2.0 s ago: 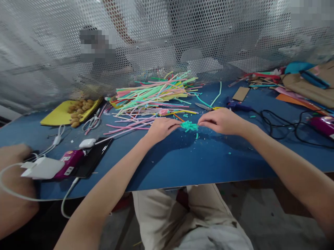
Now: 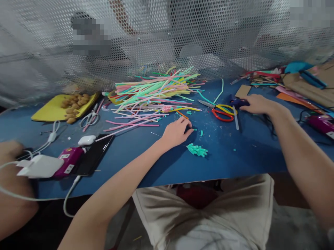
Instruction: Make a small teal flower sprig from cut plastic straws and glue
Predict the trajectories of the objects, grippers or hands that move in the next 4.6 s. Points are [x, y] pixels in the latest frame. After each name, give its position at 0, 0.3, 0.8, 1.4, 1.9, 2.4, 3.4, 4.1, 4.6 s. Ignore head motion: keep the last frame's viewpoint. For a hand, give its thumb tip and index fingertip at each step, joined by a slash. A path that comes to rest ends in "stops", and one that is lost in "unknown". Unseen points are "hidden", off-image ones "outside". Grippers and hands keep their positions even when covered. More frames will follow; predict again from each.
dark blue hot glue gun: [239, 102] [238, 103] [223, 102] [213, 111] [214, 111] [214, 111] [232, 102] [239, 104] [239, 104]
short teal straw piece: [195, 129] [195, 129] [193, 124] [190, 116] [192, 118] [192, 117] [188, 113] [200, 122] [209, 113]
left hand: [193, 130]/[190, 128] [192, 128]/[191, 128] [188, 117]/[188, 113] [190, 120]/[191, 124] [193, 121]/[193, 125] [193, 121]/[193, 124] [187, 117]/[189, 119] [199, 125]/[198, 128] [190, 151]/[193, 147]

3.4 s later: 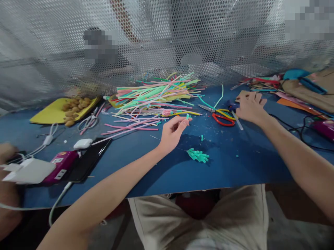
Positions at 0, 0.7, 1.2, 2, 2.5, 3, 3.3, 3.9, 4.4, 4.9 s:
teal straw flower sprig: [198, 156] [198, 156] [199, 155] [194, 130] [193, 135] [190, 128] [191, 129] [192, 132] [190, 133] [188, 124]
dark blue hot glue gun: [233, 107] [240, 108] stops
short teal straw piece: [188, 117] [200, 126] [210, 117] [209, 113] [208, 122] [208, 123] [207, 125] [210, 123] [210, 122] [207, 123]
left hand: [188, 121]/[190, 123] [200, 129]/[199, 133] [190, 157]/[193, 152] [181, 129]/[182, 128] [179, 134]/[183, 131] [177, 131]/[179, 131] [177, 132]/[180, 132] [180, 134]/[184, 130] [178, 134]/[182, 131] [178, 130]/[179, 131]
right hand: [231, 109]/[230, 103] [199, 129]/[198, 127] [211, 117]/[211, 117] [214, 117]/[214, 117] [213, 124]/[214, 125] [213, 127]/[216, 128] [212, 129]/[216, 129] [215, 127]/[218, 127] [215, 127]/[219, 127] [212, 129]/[217, 129]

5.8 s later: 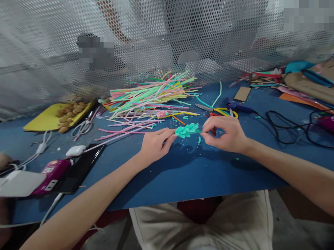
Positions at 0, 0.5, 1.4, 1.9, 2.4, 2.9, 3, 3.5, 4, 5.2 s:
teal straw flower sprig: [187, 131] [186, 132] [186, 132] [185, 130] [198, 153] [207, 175] [205, 174] [200, 167] [205, 171] [172, 108]
left hand: [174, 136]/[177, 133] [171, 135]/[177, 127] [172, 135]/[175, 130] [173, 135]/[174, 127] [185, 143]/[185, 139] [198, 156]/[194, 151] [197, 154]/[189, 153] [193, 151]/[190, 149] [195, 152]/[190, 152] [161, 119]/[165, 123]
right hand: [203, 135]/[207, 137] [202, 135]/[205, 137] [201, 135]/[203, 135] [231, 106]/[207, 115] [210, 115]/[186, 127] [193, 160]/[179, 133] [189, 158]/[180, 131] [203, 138]/[185, 124] [188, 156]/[181, 127] [198, 124]/[196, 122]

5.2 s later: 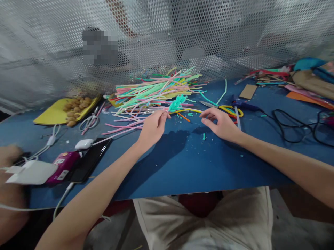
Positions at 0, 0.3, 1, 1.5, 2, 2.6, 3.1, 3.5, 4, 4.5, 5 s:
teal straw flower sprig: [177, 104] [175, 100] [211, 107] [229, 84] [196, 109] [216, 84] [210, 97] [239, 81] [234, 84] [225, 103] [218, 119]
pink straw flower sprig: [165, 110] [165, 110] [165, 110] [165, 110] [166, 105] [176, 47] [194, 87] [201, 90] [204, 99] [193, 104] [192, 111]
left hand: [167, 114]/[170, 118] [170, 114]/[173, 120] [202, 124]/[206, 130] [172, 109]/[170, 108] [166, 108]/[163, 106] [173, 67]/[174, 66] [194, 103]/[190, 99] [197, 104]/[191, 97] [192, 107]/[190, 98] [186, 106]/[185, 101] [187, 110]/[185, 106]
right hand: [203, 121]/[201, 119] [201, 122]/[200, 125] [203, 130]/[198, 127] [225, 97]/[221, 114] [205, 118]/[203, 130] [217, 104]/[207, 111] [208, 118]/[205, 126] [223, 104]/[214, 113] [218, 106]/[209, 112] unknown

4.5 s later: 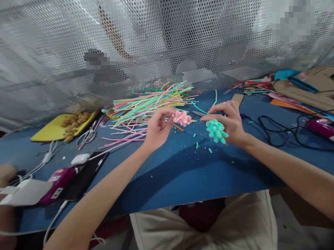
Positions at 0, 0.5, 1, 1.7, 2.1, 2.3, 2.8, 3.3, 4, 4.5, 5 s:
teal straw flower sprig: [211, 115] [207, 129] [201, 123] [187, 127] [186, 132] [186, 133] [187, 132] [187, 134] [188, 134] [188, 138] [188, 138]
pink straw flower sprig: [182, 118] [182, 124] [161, 117] stops
left hand: [176, 120]/[176, 115] [177, 124]/[176, 119] [152, 114]/[154, 112] [174, 135]/[172, 131] [174, 135]/[174, 135] [175, 135]/[175, 136] [176, 135]/[175, 136] [175, 136]/[175, 138] [170, 135]/[171, 134] [175, 139]/[176, 138] [175, 139]/[176, 139]

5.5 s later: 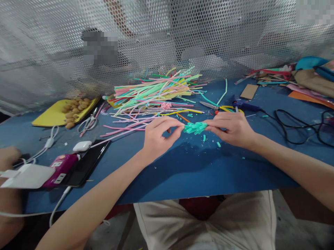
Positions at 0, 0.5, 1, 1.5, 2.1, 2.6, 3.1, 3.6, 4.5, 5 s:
teal straw flower sprig: [195, 128] [195, 128] [195, 128] [195, 129] [195, 127] [192, 139] [189, 139] [189, 138] [193, 137] hidden
left hand: [181, 128]/[182, 127] [183, 130]/[183, 130] [183, 129]/[183, 129] [184, 129]/[185, 130] [185, 131]/[185, 121] [200, 149]/[206, 134] [197, 142]/[202, 135] [198, 142]/[202, 134] [199, 143]/[191, 138] [200, 143]/[191, 143]
right hand: [208, 129]/[203, 126] [207, 129]/[203, 126] [207, 129]/[202, 125] [206, 130]/[202, 126] [208, 128]/[203, 126] [200, 137]/[204, 140] [200, 134]/[201, 139] [200, 136]/[199, 136] [200, 135]/[204, 138] [198, 140]/[206, 142]

